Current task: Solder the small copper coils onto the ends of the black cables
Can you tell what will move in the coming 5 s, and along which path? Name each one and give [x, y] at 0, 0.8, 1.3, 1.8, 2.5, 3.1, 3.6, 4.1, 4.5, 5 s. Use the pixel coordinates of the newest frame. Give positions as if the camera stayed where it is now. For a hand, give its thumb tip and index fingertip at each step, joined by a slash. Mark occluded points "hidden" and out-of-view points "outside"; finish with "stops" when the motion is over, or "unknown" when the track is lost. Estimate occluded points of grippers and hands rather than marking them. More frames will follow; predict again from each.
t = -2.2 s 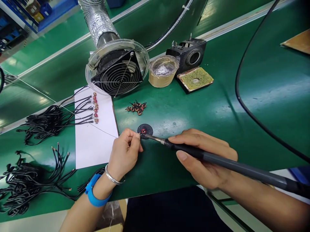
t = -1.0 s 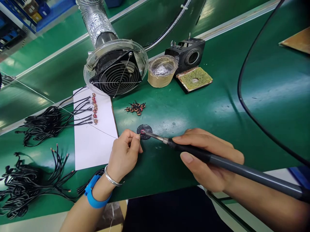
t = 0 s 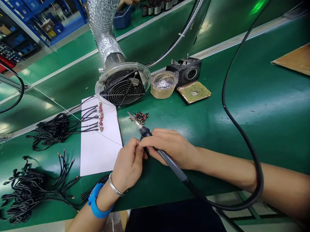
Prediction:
soldering iron: [159, 151] [161, 153] [165, 155] [164, 154] [201, 151] [222, 147] [222, 151] [225, 150] [235, 132] [206, 102]
thin solder wire: [75, 117] [78, 116] [79, 113] [77, 115] [78, 115] [82, 117] [83, 117] [83, 116] [79, 114] [73, 114]
bundled black cable: [94, 188] [93, 189] [95, 189] [94, 189] [98, 187] [102, 184] [103, 183] [103, 182] [100, 185] [99, 186]
left hand: [142, 144]/[144, 153] [146, 145]/[145, 153] [146, 145]/[146, 153] [147, 146]/[146, 152] [146, 138]/[143, 146] [147, 136]/[145, 145] [148, 136]/[145, 145] [148, 137]/[145, 145] [146, 138]/[144, 147] [145, 141]/[144, 147]
right hand: [149, 147]/[141, 148] [153, 149]/[142, 147] [154, 151]/[146, 148] [153, 150]/[145, 147] [172, 140]/[161, 133] [184, 143]/[179, 138] [183, 144]/[177, 140] [187, 144]/[181, 140] [194, 126]/[189, 120] [189, 96]/[188, 82]

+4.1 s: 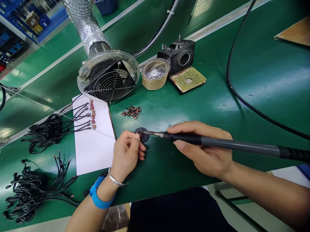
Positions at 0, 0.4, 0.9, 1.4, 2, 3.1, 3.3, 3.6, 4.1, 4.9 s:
soldering iron: [216, 142] [225, 123] [197, 91] [155, 142] [162, 132] [164, 137] [162, 137] [162, 138] [162, 138] [168, 138]
thin solder wire: [69, 118] [64, 116] [58, 116] [60, 120] [56, 108] [55, 99] [56, 103] [54, 101] [51, 105] [48, 103]
bundled black cable: [96, 182] [92, 186] [90, 189] [88, 188] [81, 189] [84, 189] [84, 189] [84, 189] [83, 190] [79, 196]
small copper coil: [140, 134] [139, 134] [138, 135] [140, 135] [150, 142] [156, 142] [155, 143] [156, 144] [154, 145] [156, 141]
left hand: [140, 132]/[138, 141] [138, 134]/[137, 143] [137, 137]/[137, 143] [137, 144]/[135, 143] [137, 146]/[139, 145] [139, 152]/[144, 149] [139, 152]/[144, 148] [140, 153]/[146, 149] [139, 152]/[142, 151] [140, 153]/[142, 150]
right hand: [177, 138]/[170, 134] [183, 119]/[178, 113] [179, 85]/[177, 70] [144, 140]/[140, 137] [148, 144]/[144, 132] [153, 148]/[141, 138] [154, 149]/[142, 137] [153, 150]/[141, 137] [149, 154]/[141, 141] [148, 146]/[145, 137]

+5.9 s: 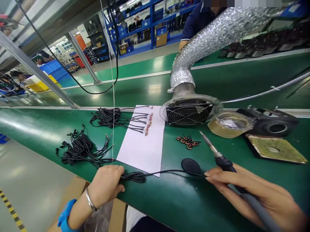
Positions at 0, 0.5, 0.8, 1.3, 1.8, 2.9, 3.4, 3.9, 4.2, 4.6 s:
soldering iron: [240, 188] [148, 142] [146, 139] [148, 139] [232, 161] [210, 173] [210, 169] [210, 170] [211, 170] [218, 170]
thin solder wire: [114, 106] [105, 101] [101, 99] [107, 102] [99, 99] [147, 89] [146, 99] [149, 98] stops
bundled black cable: [133, 177] [98, 128] [106, 129] [108, 123] stops
bundled black cable: hidden hidden hidden [89, 157] [88, 154] [115, 153] [126, 150] stops
left hand: [124, 185]/[124, 177] [91, 128]/[90, 126] [104, 133]/[102, 130] [100, 151]/[100, 152] [86, 148]/[86, 148] [155, 164]/[160, 166] [170, 167]/[170, 169] [182, 167]/[186, 163] [180, 165]/[188, 162] [184, 161]/[182, 167]
right hand: [217, 182]/[213, 178] [146, 137]/[140, 137] [143, 134]/[138, 133] [145, 137]/[141, 135] [212, 152]/[216, 148] [197, 166]/[195, 165] [199, 166]/[198, 163] [197, 165]/[198, 163] [199, 165]/[200, 161] [202, 164]/[203, 162]

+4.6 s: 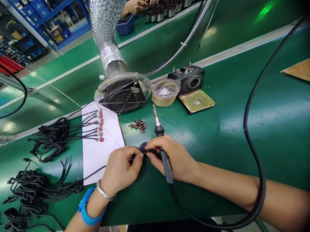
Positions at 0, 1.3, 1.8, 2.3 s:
soldering iron: [164, 153] [156, 157] [160, 150] [155, 154]
right hand: [152, 152]/[150, 151] [153, 154]/[141, 152] [155, 154]/[144, 146] [151, 150]/[139, 148]

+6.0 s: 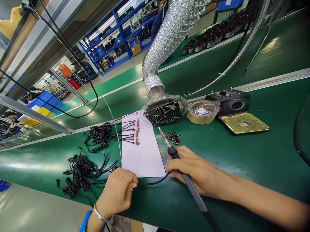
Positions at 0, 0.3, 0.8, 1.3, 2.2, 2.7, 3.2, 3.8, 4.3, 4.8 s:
soldering iron: [184, 174] [197, 171] [211, 157] [209, 155] [201, 162] [215, 164] [196, 167] [204, 169] [262, 181] [262, 172]
thin solder wire: [115, 126] [119, 107] [126, 105] [124, 112] [125, 113] [129, 109] [129, 108] [124, 122] [126, 119] [128, 119]
bundled black cable: [131, 184] [121, 171] [128, 167] [130, 167] [130, 167] [128, 165] stops
left hand: [132, 184]/[135, 188] [166, 162]/[172, 168] [177, 156]/[176, 164] [176, 156]/[177, 168] [173, 156]/[174, 166] [177, 154]/[179, 163] [178, 162]/[178, 169] [179, 159]/[177, 168] [172, 157]/[174, 162] [173, 157]/[175, 162]
right hand: [174, 170]/[170, 173] [180, 166]/[177, 167] [185, 156]/[186, 145] [183, 156]/[186, 145] [179, 156]/[185, 154] [189, 160]/[192, 153] [181, 159]/[177, 159] [188, 161]/[179, 161] [222, 164]/[211, 144] [216, 160]/[209, 156]

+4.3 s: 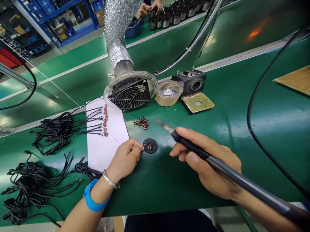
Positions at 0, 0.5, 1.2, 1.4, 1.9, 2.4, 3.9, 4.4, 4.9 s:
soldering iron: [218, 165] [213, 151] [211, 150] [210, 149] [209, 149] [209, 152] [196, 160] [159, 151] [158, 152]
thin solder wire: [82, 110] [86, 110] [87, 112] [87, 112] [88, 111] [88, 111] [88, 112] [89, 113] [87, 119]
right hand: [184, 151]/[175, 131] [178, 144]/[172, 142] [176, 144]/[171, 141] [176, 144]/[171, 141] [176, 144]/[170, 141] [175, 145]/[169, 143] [167, 145]/[157, 136] [153, 149]/[143, 147] [152, 152]/[143, 146]

